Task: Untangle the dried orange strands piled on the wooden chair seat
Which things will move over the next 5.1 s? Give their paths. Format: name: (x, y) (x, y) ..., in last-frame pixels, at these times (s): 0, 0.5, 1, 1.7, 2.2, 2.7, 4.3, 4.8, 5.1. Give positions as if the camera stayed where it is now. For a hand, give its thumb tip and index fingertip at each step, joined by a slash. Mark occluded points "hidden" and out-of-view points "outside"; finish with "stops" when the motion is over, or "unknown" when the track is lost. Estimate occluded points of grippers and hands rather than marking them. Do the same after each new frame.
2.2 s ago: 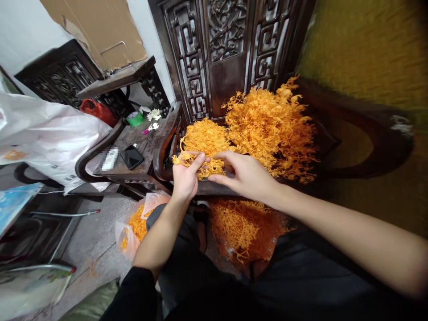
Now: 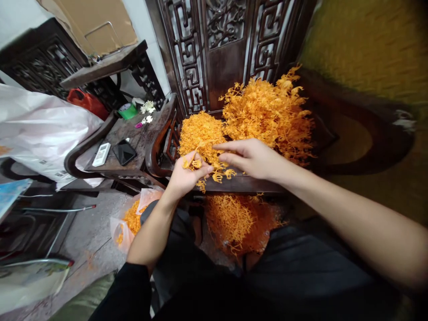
small sprig of dried orange strands: (203, 162) (182, 161) (182, 150) (178, 146) (192, 161) (206, 162) (202, 167) (213, 166) (216, 168)
left hand: (218, 166)/(201, 168) (200, 160)/(187, 164) (202, 149)/(190, 153) (198, 149)/(187, 156) (210, 161)/(196, 160) (222, 167)/(207, 161) (201, 151)/(195, 149) (220, 162)/(208, 140) (221, 167)/(210, 140)
right hand: (220, 157)/(217, 159) (237, 137)/(248, 143) (223, 147)/(221, 143) (200, 155)/(211, 162) (209, 169)/(201, 170) (220, 139)/(226, 146) (246, 121)/(254, 124) (215, 162)/(210, 156) (217, 155)/(220, 159)

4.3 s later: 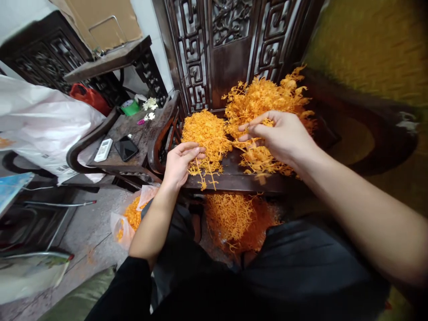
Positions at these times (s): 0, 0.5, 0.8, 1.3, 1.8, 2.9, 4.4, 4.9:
small sprig of dried orange strands: (204, 164) (215, 163) (218, 166) (212, 163) (196, 151) (174, 138) hidden hidden
left hand: (204, 149)/(197, 146) (222, 159)/(211, 138) (223, 165)/(213, 138) (216, 152)/(196, 139) (213, 156)/(192, 132) (191, 141)/(167, 126) (249, 219)/(255, 213) (264, 167)/(262, 166)
right hand: (249, 119)/(257, 122) (218, 159)/(212, 153) (219, 153)/(222, 156) (216, 161)/(210, 152) (243, 124)/(250, 131) (215, 199)/(220, 201) (281, 152)/(284, 146) (292, 173)/(293, 161)

